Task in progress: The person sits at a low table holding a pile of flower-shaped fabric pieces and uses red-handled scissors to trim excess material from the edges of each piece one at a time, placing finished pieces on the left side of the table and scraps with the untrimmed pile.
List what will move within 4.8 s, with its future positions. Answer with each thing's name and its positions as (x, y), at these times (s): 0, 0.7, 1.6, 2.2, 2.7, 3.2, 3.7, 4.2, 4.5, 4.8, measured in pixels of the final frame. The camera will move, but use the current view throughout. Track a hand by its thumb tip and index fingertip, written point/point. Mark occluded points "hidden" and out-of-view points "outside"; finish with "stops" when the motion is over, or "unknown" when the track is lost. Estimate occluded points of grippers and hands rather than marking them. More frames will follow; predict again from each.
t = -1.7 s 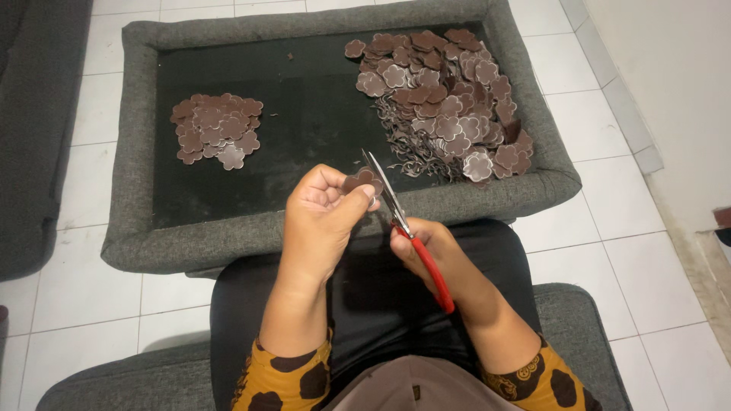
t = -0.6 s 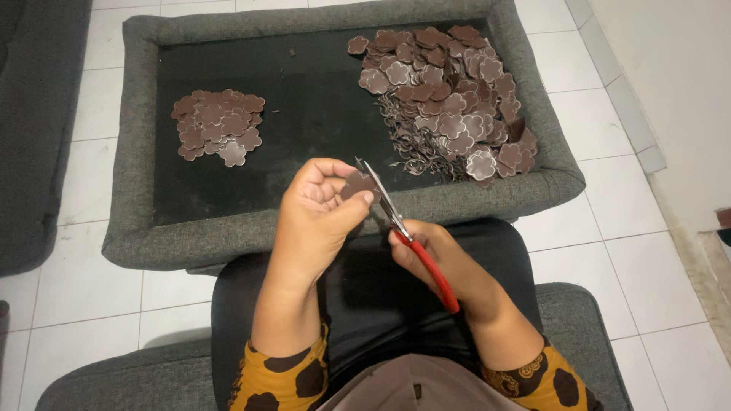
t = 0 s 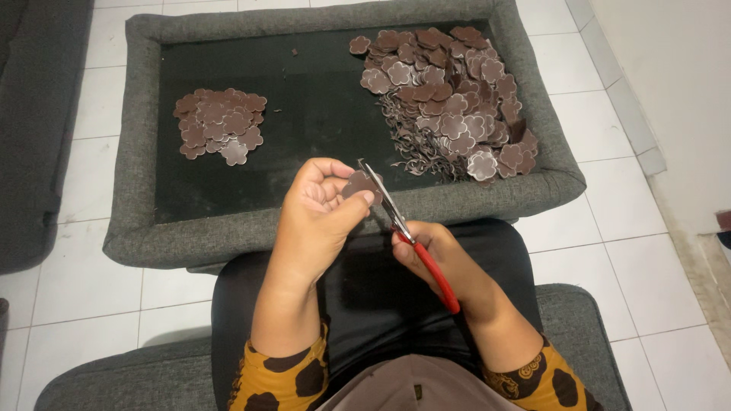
brown flower-shaped fabric piece: (361, 190) (360, 187) (367, 193) (370, 189) (382, 198) (382, 196) (380, 199) (380, 197) (381, 197) (391, 203)
left hand: (367, 195)/(353, 172) (363, 193)/(343, 168) (367, 196)/(347, 174) (372, 196)/(355, 175) (382, 200)/(380, 194) (383, 201)/(376, 188) (381, 204)/(373, 189) (381, 202)/(370, 188) (384, 204)/(379, 191) (391, 206)/(395, 206)
right hand: (391, 249)/(401, 260) (388, 253)/(397, 260) (392, 255)/(401, 261) (391, 252)/(397, 252) (407, 264)/(392, 255) (406, 265)/(403, 257) (407, 268)/(398, 256) (399, 265)/(406, 259) (403, 264)/(401, 253) (406, 258)/(397, 248)

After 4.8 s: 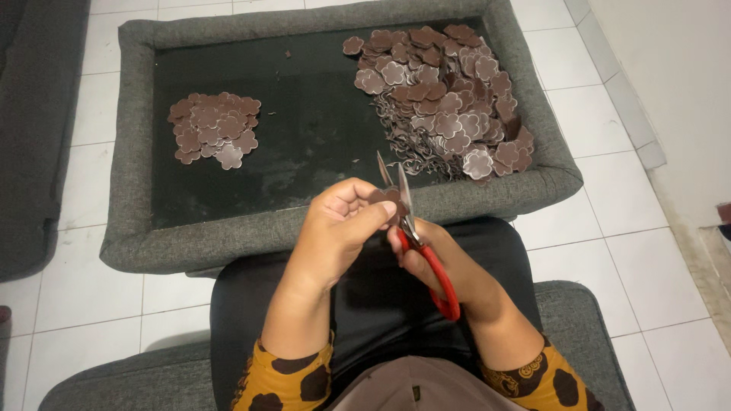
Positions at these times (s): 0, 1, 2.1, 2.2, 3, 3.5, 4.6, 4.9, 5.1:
brown flower-shaped fabric piece: (387, 203) (388, 198) (372, 198) (372, 198) (362, 190) (367, 193) (360, 189) stops
left hand: (387, 206)/(390, 206) (385, 200)/(383, 201) (370, 193)/(367, 199) (369, 192)/(366, 199) (361, 186)/(359, 189) (371, 191)/(367, 193) (366, 186)/(361, 184) (364, 187)/(360, 180) (367, 195)/(360, 181)
right hand: (403, 259)/(393, 249) (398, 242)/(404, 248) (396, 242)/(405, 253) (395, 242)/(404, 253) (392, 242)/(402, 257) (390, 242)/(395, 254) (389, 244)/(401, 257) (389, 246)/(399, 257) (390, 254)/(399, 259)

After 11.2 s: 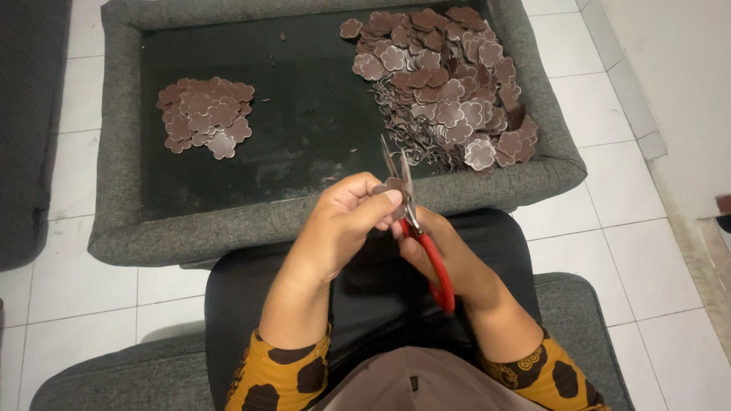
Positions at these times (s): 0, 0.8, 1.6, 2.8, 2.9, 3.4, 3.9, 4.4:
red-handled scissors: (415, 225) (413, 221) (410, 221) (400, 224) (401, 226) (403, 224) (404, 225) (425, 197)
brown flower-shaped fabric piece: (391, 196) (389, 190) (380, 190) (358, 178) (359, 181) (361, 183) (361, 184) (357, 170)
left hand: (392, 195)/(394, 207) (391, 191)/(392, 204) (378, 188)/(384, 191) (358, 178)/(365, 181) (361, 181)/(366, 185) (363, 184)/(368, 187) (364, 186)/(369, 188) (357, 173)/(364, 154)
right hand: (397, 245)/(394, 233) (395, 227)/(386, 228) (394, 232)/(400, 241) (389, 241)/(384, 245) (390, 244)/(386, 249) (390, 238)/(396, 251) (390, 235)/(397, 250) (417, 204)/(408, 219)

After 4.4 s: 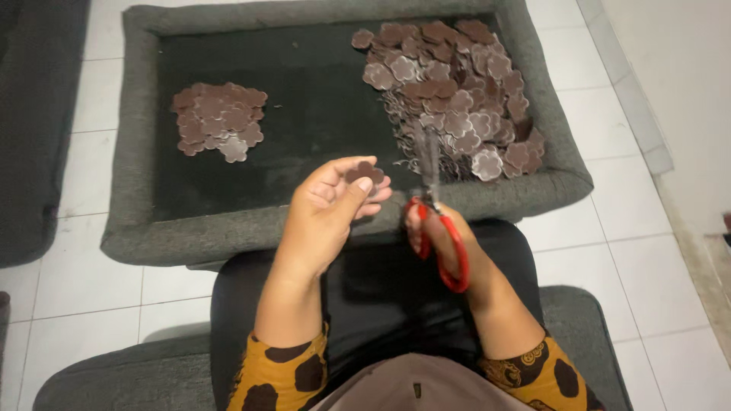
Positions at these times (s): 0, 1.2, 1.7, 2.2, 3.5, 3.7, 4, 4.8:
red-handled scissors: (432, 205) (471, 196) (460, 195) (451, 195) (455, 189) (453, 185) (424, 201) (417, 211)
brown flower-shaped fabric piece: (365, 177) (296, 138) hidden hidden hidden hidden hidden hidden
brown flower-shaped fabric piece: hidden hidden hidden hidden (382, 120) (373, 145) (366, 135) (398, 173)
left hand: (366, 180)/(373, 161) (289, 136)/(296, 141) (356, 202)/(300, 138) (441, 159)/(394, 106) (382, 119)/(375, 101) (371, 150)/(366, 133) (355, 135)/(357, 130) (388, 179)/(383, 179)
right hand: (424, 212)/(414, 227) (471, 200)/(453, 221) (454, 203)/(440, 221) (442, 202)/(429, 223) (446, 196)/(435, 212) (445, 184)/(433, 205) (402, 217)/(415, 218) (413, 229)/(433, 207)

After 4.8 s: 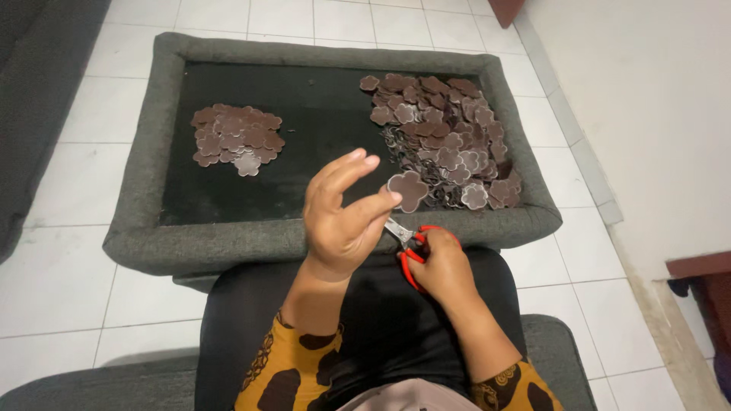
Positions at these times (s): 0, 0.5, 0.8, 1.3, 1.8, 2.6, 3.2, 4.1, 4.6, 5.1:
red-handled scissors: (408, 237) (406, 241) (419, 237) (427, 247) (424, 254) (430, 247) (420, 245) stops
brown flower-shaped fabric piece: (407, 191) (391, 177) (391, 172) (391, 176) (404, 191) (406, 192) (394, 193) stops
left hand: (395, 197)/(395, 193) (396, 185)/(391, 171) (371, 179)/(382, 162) (381, 190)/(375, 157) (396, 194)/(390, 175) (407, 204)/(395, 172) (396, 204)/(379, 164) (397, 205)/(379, 169) stops
right hand: (403, 255)/(423, 234) (401, 252)/(418, 235) (402, 250)/(413, 240) (419, 261)/(401, 245) (417, 267)/(395, 257) (425, 259)/(398, 244) (421, 260)/(392, 257) (425, 261)/(403, 265) (416, 262)/(404, 265) (424, 269)/(401, 266)

